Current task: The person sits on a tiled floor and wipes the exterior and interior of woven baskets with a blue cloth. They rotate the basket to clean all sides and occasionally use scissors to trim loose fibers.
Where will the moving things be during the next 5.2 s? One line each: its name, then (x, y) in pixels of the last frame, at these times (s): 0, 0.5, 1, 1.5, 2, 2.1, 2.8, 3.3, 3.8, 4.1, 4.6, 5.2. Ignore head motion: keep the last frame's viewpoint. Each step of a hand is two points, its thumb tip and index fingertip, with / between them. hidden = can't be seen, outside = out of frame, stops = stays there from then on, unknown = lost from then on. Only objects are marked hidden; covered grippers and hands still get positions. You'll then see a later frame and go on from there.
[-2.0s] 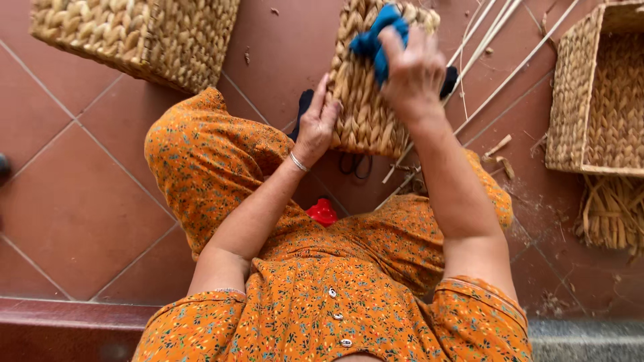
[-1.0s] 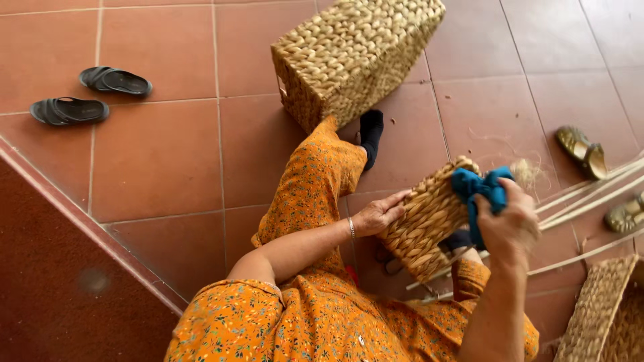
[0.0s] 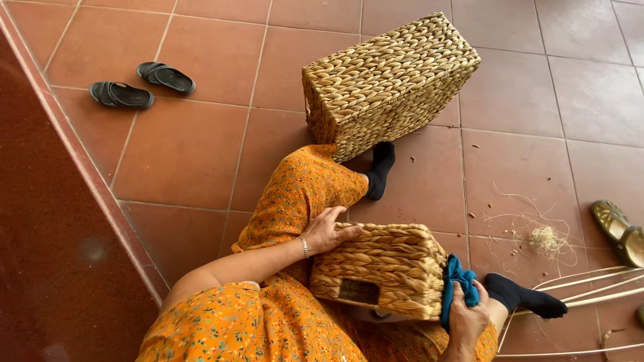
small woven basket: (380, 270) (380, 269) (403, 261) (407, 257) (396, 256) (402, 255) (430, 265) (425, 256) (437, 273) (422, 268) (413, 267) (406, 265)
blue cloth: (457, 287) (459, 289) (446, 266) (481, 305) (479, 302) (488, 301) (431, 260) (476, 291) (394, 249) (479, 287) (453, 271) (479, 294)
left hand: (358, 230)/(344, 209) (356, 225)/(343, 226) (375, 196)/(370, 200) (370, 195)/(370, 197) (358, 193)/(361, 189) (358, 194)/(363, 183) (386, 217)/(371, 199) (387, 222)/(369, 196) (382, 231)/(372, 210) (376, 232)/(366, 212) (368, 232)/(363, 218) (367, 234)/(364, 220)
right hand: (458, 282)/(471, 280) (463, 287)/(473, 284) (432, 272)/(456, 266) (479, 303)/(499, 306) (489, 299)/(489, 298) (495, 299)/(509, 298) (418, 262)/(443, 257) (465, 288)/(493, 292) (390, 259)/(408, 246) (469, 290)/(496, 288) (430, 280)/(445, 264) (462, 299)/(480, 286)

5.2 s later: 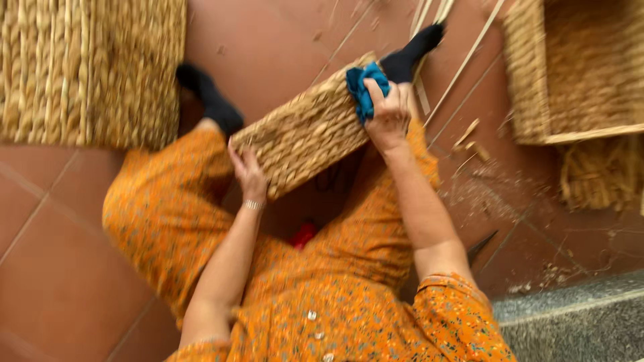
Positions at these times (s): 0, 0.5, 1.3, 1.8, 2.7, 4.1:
small woven basket: (304, 126) (291, 124) (298, 119) (296, 119) (311, 107) (321, 101)
blue cloth: (366, 88) (353, 81) (295, 118) (365, 88) (278, 153) (294, 150)
left hand: (246, 148)/(233, 136) (237, 140)/(220, 132) (234, 136)/(219, 128) (241, 132)/(224, 124) (243, 129)/(227, 120) (251, 130)/(235, 124)
right hand: (361, 108)/(359, 83) (339, 99)/(348, 79) (298, 139)/(286, 116) (354, 101)/(358, 75) (280, 176)/(275, 148) (295, 173)/(297, 140)

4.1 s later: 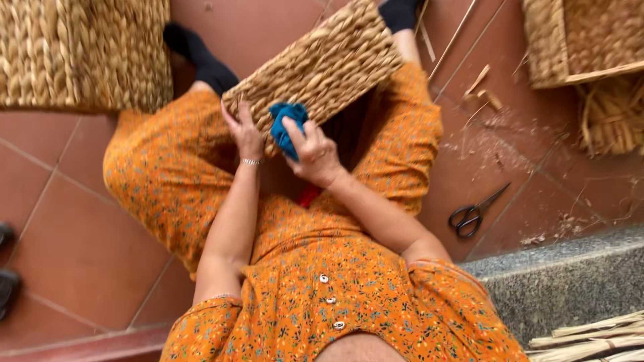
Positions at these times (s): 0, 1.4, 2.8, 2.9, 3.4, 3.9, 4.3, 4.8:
small woven basket: (317, 70) (308, 80) (315, 51) (314, 52) (315, 49) (321, 43) (315, 59) (320, 57)
blue cloth: (288, 125) (371, 31) (417, 14) (416, 24) outside (263, 82) (388, 10) (324, 44)
left hand: (244, 104)/(226, 97) (231, 108)/(229, 96) (248, 100)/(240, 92) (263, 99)/(240, 85) (263, 86)/(242, 84) (253, 90)/(247, 85) (259, 92)/(249, 89) (262, 89)/(249, 86)
right hand: (291, 149)/(291, 114) (358, 41)/(377, 5) (410, 28)/outside (410, 29)/outside (381, 3)/outside (278, 95)/(277, 63) (376, 17)/outside (329, 54)/(336, 30)

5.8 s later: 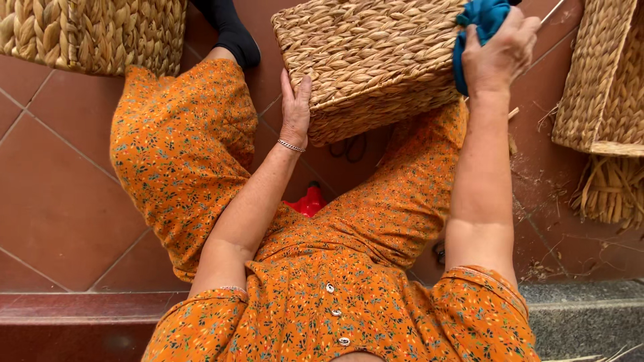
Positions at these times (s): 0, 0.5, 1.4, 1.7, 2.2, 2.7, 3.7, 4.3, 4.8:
small woven basket: (370, 62) (383, 56) (351, 36) (345, 55) (367, 118) (361, 90) (346, 100) (348, 97) (342, 96)
blue cloth: (479, 28) (319, 89) (497, 38) (441, 91) (468, 92) (311, 121) (301, 153) (308, 155) (452, 81)
left hand: (305, 77)/(288, 68) (296, 91)/(286, 78) (282, 63)/(244, 35) (305, 122)/(230, 59) (304, 166)/(257, 101) (270, 119)/(242, 79) (256, 118)/(230, 98) (258, 115)/(243, 108) (261, 113)/(240, 108)
right hand: (468, 31)/(502, 14) (324, 108)/(338, 79) (497, 38)/(503, 20) (448, 77)/(451, 68) (470, 83)/(504, 70) (312, 139)/(333, 109) (310, 168)/(318, 142) (310, 167)/(324, 143) (435, 80)/(479, 65)

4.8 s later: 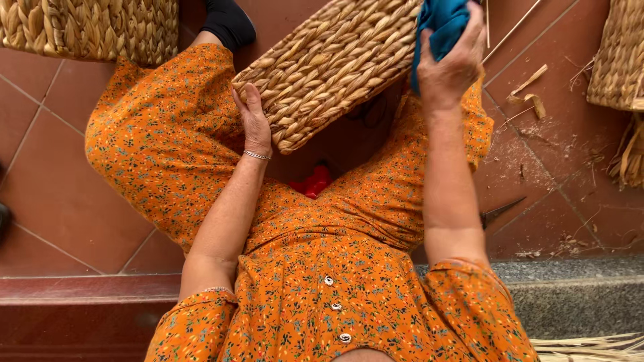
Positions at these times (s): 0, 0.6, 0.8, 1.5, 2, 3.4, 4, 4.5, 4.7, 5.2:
small woven basket: (332, 68) (339, 65) (332, 58) (329, 57) (345, 46) (360, 52) (384, 42) (392, 47) (398, 40) (373, 29)
blue cloth: (441, 32) (392, 48) (418, 25) (425, 1) (272, 61) (492, 49) (498, 33) (500, 33) (506, 33) (501, 25)
large woven basket: (91, 28) (91, 28) (91, 28) (91, 28) (91, 28) (91, 28) outside outside outside outside
left hand: (249, 93)/(232, 92) (251, 90)/(236, 89) (252, 87)/(241, 86) (248, 85)/(239, 76) (244, 87)/(240, 78) (289, 138)/(257, 100) outside unknown
right hand: (422, 34)/(468, 8) (381, 60)/(411, 32) (396, 37)/(434, 13) (410, 1)/outside (294, 70)/(289, 41) (499, 28)/(502, 18) (508, 6)/(510, 3) outside outside outside

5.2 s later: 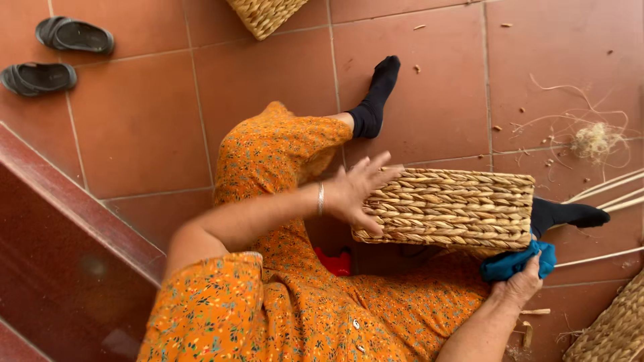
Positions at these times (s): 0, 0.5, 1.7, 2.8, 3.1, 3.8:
small woven basket: (445, 208) (456, 197) (433, 212) (454, 210) (440, 221) (434, 226)
blue cloth: (518, 261) (577, 269) (486, 197) (398, 249) (505, 223) (472, 219)
left hand: (378, 225)/(397, 161) (377, 225)/(373, 169) (410, 188)/(400, 188) (406, 196)/(402, 195) (406, 222)/(408, 224) (448, 172)/(449, 190)
right hand: (540, 252)/(538, 246) (564, 264)/(585, 255) (473, 185)/(532, 185) (387, 258)/(417, 238) (493, 211)/(551, 212) (456, 230)/(500, 217)

